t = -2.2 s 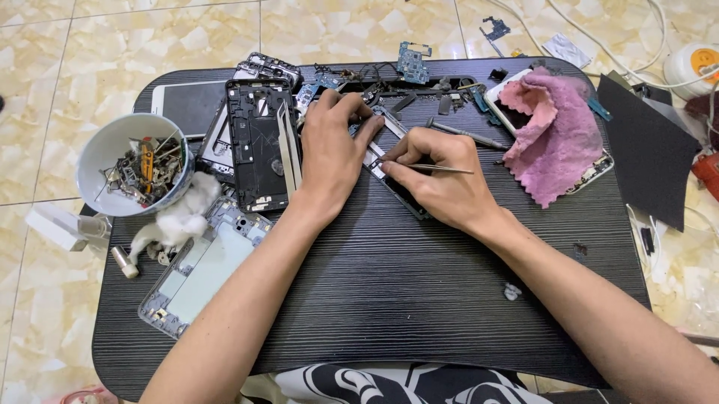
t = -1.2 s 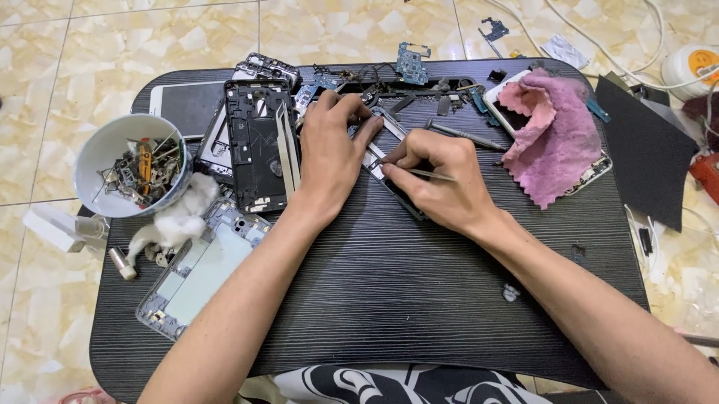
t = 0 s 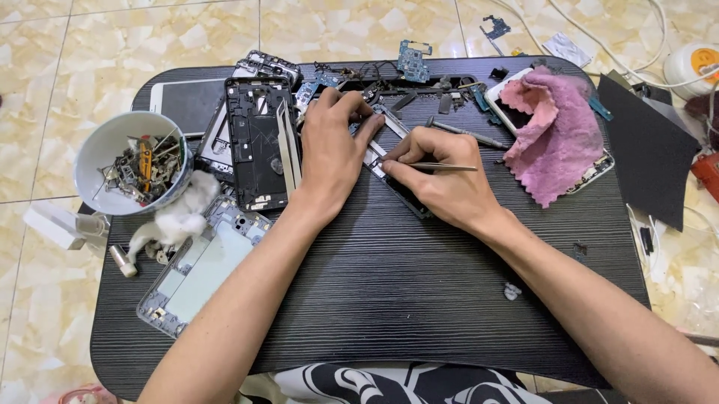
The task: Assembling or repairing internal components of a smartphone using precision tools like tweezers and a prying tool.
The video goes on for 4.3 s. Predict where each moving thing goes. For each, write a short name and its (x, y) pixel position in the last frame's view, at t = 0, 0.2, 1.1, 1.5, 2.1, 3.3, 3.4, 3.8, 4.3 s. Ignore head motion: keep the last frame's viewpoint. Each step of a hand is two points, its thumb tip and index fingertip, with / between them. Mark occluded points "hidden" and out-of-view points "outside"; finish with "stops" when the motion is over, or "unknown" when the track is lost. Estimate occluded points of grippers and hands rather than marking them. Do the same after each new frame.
metal tweezers: (429, 165) (430, 162) (429, 165) (427, 166) (427, 164) (431, 162) (430, 163) (414, 173) (419, 154)
right hand: (390, 163)/(405, 171) (392, 160)/(404, 169) (390, 163)/(403, 170) (390, 161)/(402, 170) (390, 160)/(403, 169) (394, 160)/(404, 168) (393, 160)/(402, 167) (384, 168)/(396, 174) (386, 146)/(389, 147)

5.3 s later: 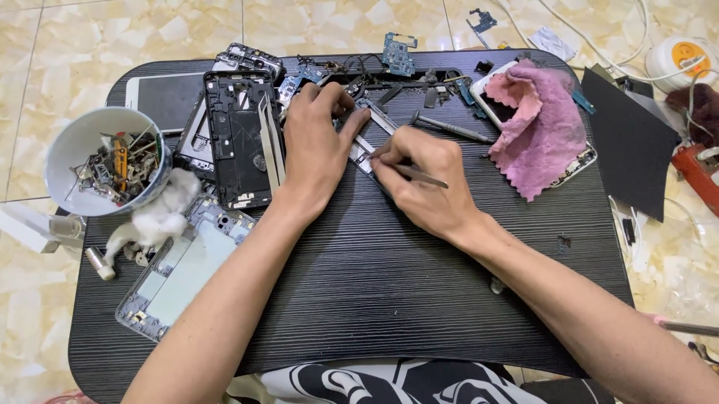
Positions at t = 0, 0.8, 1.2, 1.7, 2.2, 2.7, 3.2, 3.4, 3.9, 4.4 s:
metal tweezers: (409, 172) (407, 176) (405, 178) (409, 169) (407, 172) (403, 181) (403, 182) (403, 185) (402, 188) (394, 191)
right hand: (377, 160)/(383, 164) (375, 160)/(383, 168) (373, 163)/(381, 170) (376, 160)/(383, 164) (375, 160)/(384, 165) (371, 163)/(381, 176) (371, 162)/(386, 181) (372, 165)/(389, 184) (369, 170)/(386, 189) (363, 179)/(381, 192)

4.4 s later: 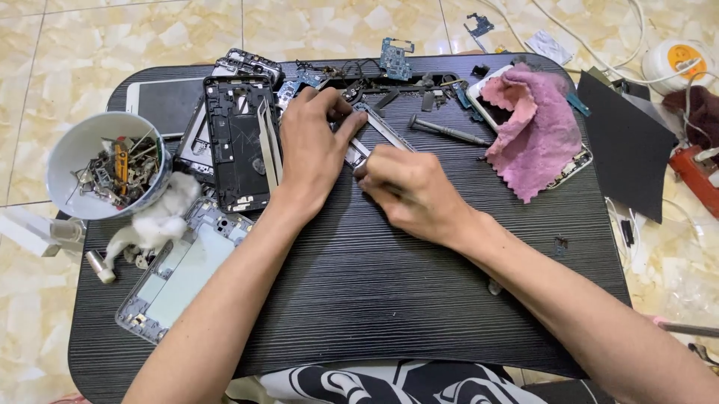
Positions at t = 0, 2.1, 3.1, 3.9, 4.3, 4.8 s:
metal tweezers: (392, 190) (402, 183) (403, 184) (400, 183) (412, 177) (435, 166)
left hand: (364, 115)/(350, 116) (365, 112)/(350, 116) (364, 114)/(350, 117) (365, 113)/(351, 115) (366, 111)/(351, 115) (342, 120)/(333, 107)
right hand: (361, 178)/(378, 191) (370, 167)/(382, 181) (374, 164)/(385, 177) (369, 165)/(379, 176) (376, 165)/(384, 171) (395, 144)/(404, 147)

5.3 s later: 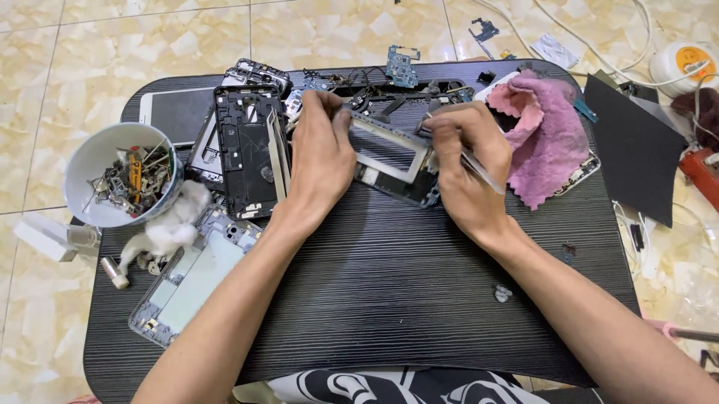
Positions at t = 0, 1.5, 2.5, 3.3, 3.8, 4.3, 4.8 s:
gray smartphone midframe: (381, 150) (385, 127) (379, 109) (378, 110) (377, 113) (380, 118) (380, 119)
metal tweezers: (472, 160) (486, 158) (450, 152) (436, 160) (431, 160) (438, 161) (435, 155)
left hand: (340, 111)/(339, 102) (344, 92)/(333, 87) (359, 123)/(324, 96) (362, 117)/(326, 91) (344, 115)/(328, 90) (345, 116)/(336, 89) (343, 119)/(335, 89)
right hand: (435, 117)/(426, 125) (461, 113)/(449, 99) (410, 139)/(417, 129) (393, 152)/(408, 146) (388, 143)/(407, 154) stops

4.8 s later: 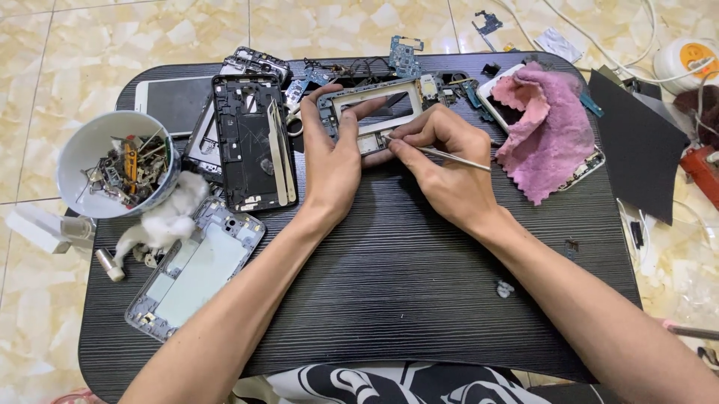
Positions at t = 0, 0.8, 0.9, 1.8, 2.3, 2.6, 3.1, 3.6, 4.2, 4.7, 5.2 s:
metal tweezers: (437, 153) (439, 155) (439, 153) (427, 170) (430, 176) (427, 179) (427, 172) (425, 168) (452, 153) (442, 148) (447, 148)
left hand: (344, 115)/(337, 86) (348, 115)/(340, 86) (348, 116)/(340, 85) (348, 114)/(337, 84) (348, 117)/(338, 86) (345, 119)/(335, 89) (346, 120)/(336, 91) (350, 119)/(329, 92) (357, 147)/(357, 85) (348, 144)/(359, 67) (350, 153)/(366, 75)
right hand: (394, 143)/(410, 150) (396, 145)/(415, 154) (395, 145)/(414, 154) (390, 145)/(405, 161) (391, 148)/(407, 167) (389, 150)/(406, 168) (389, 149)/(408, 168) (390, 143)/(405, 157) (406, 136)/(422, 135) (401, 141)/(415, 137) (404, 145)/(428, 150)

